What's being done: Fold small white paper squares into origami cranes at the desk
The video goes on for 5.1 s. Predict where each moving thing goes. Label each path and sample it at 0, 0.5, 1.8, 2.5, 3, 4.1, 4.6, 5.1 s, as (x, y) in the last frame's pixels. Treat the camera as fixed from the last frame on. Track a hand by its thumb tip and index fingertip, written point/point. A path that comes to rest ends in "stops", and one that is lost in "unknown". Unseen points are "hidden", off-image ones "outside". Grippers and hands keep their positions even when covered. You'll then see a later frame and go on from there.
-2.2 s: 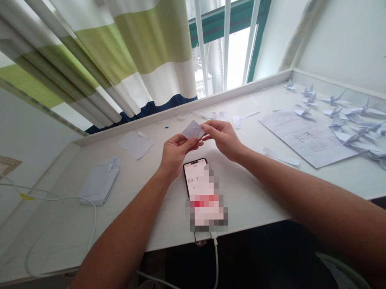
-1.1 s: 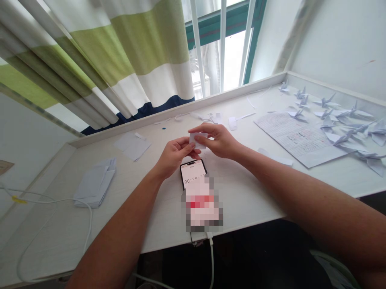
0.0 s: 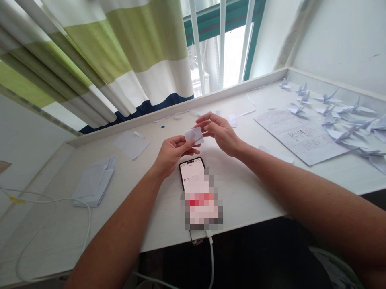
left hand: (197, 139)/(197, 138) (200, 139)/(197, 142) (199, 138)/(200, 140) (189, 131)/(186, 130) (186, 133)/(185, 134) (191, 135)/(189, 134) (189, 132)/(186, 132) (191, 135)/(188, 134)
right hand: (204, 127)/(198, 123) (189, 135)/(193, 128) (193, 130)/(195, 132) (188, 132)/(193, 133) (188, 135)/(194, 136) (189, 132)/(193, 133) (190, 130)/(194, 130) (188, 133)/(193, 133)

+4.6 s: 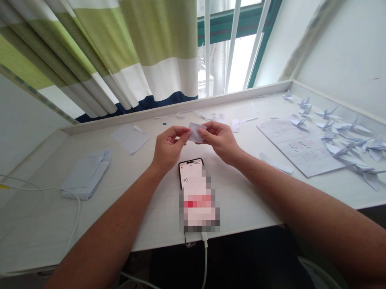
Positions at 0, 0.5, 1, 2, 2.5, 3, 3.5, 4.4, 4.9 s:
left hand: (194, 132)/(190, 131) (195, 135)/(192, 134) (195, 134)/(186, 132) (195, 132)/(190, 135) (196, 135)/(189, 138) (196, 133)/(198, 132) (195, 133)/(200, 136) (193, 128)/(193, 131) (197, 132)/(195, 131)
right hand: (196, 129)/(198, 131) (194, 132)/(197, 133) (192, 131)/(197, 133) (192, 131)/(198, 135) (191, 135)/(194, 128) (192, 133)/(192, 133) (194, 134)/(197, 136) (193, 131)/(195, 131) (193, 130)/(198, 132)

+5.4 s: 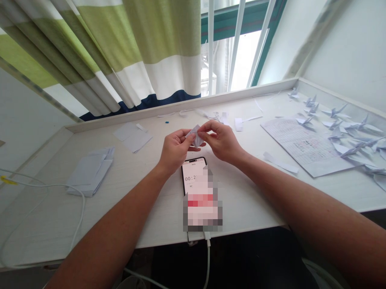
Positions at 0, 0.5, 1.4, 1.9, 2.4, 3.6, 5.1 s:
small folded white paper square: (195, 135) (197, 136) (193, 133) (194, 135) (197, 136) (204, 135) (197, 133)
left hand: (202, 131)/(200, 132) (205, 135)/(202, 132) (201, 133)/(192, 130) (201, 135)/(192, 126) (204, 135)/(194, 126) (206, 138)/(207, 143) (198, 129)/(194, 132)
right hand: (198, 131)/(199, 133) (196, 130)/(200, 131) (196, 130)/(197, 136) (197, 128)/(199, 134) (194, 132)/(196, 137) (197, 129)/(200, 134) (195, 131)/(202, 141)

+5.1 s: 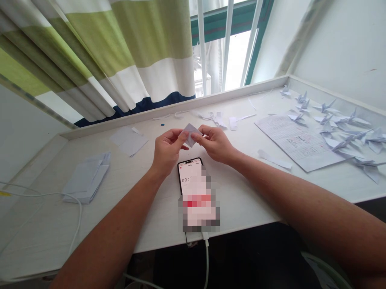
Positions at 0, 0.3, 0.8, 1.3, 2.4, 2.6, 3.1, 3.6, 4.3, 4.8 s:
small folded white paper square: (191, 134) (189, 134) (192, 136) (193, 139) (192, 139) (192, 140) (190, 143) (189, 137) stops
left hand: (191, 130)/(189, 133) (192, 130)/(188, 132) (196, 135)/(188, 130) (196, 136)/(191, 134) (195, 137)/(187, 130) (194, 138)/(189, 132) (193, 140)/(188, 135) (190, 135)/(186, 132) (190, 135)/(185, 132) (187, 130)/(188, 137)
right hand: (189, 132)/(197, 142) (191, 133)/(195, 128) (193, 132)/(192, 133) (193, 133)/(192, 136) (189, 134)/(200, 128) (189, 135)/(201, 127) (188, 135)/(195, 129) (184, 139)/(189, 146) (183, 144)/(190, 151) (184, 142)/(188, 150)

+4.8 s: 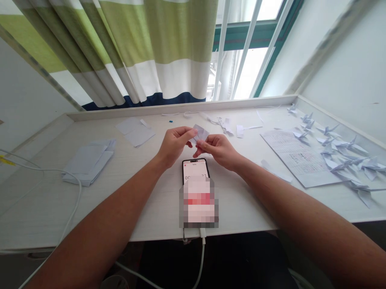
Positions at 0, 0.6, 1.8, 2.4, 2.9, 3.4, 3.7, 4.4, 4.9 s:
left hand: (199, 130)/(199, 137) (200, 132)/(200, 136) (197, 129)/(196, 136) (197, 130)/(195, 137) (198, 133)/(197, 140) (202, 135)/(197, 142) (201, 134)/(192, 136) (200, 135)/(203, 137) (206, 136)/(206, 142)
right hand: (195, 141)/(196, 149) (196, 141)/(195, 147) (194, 149)/(192, 152) (193, 149)/(195, 155) (199, 137)/(198, 144) (199, 135)/(200, 143) (201, 132)/(205, 137) (203, 130)/(208, 123) (206, 132)/(205, 133)

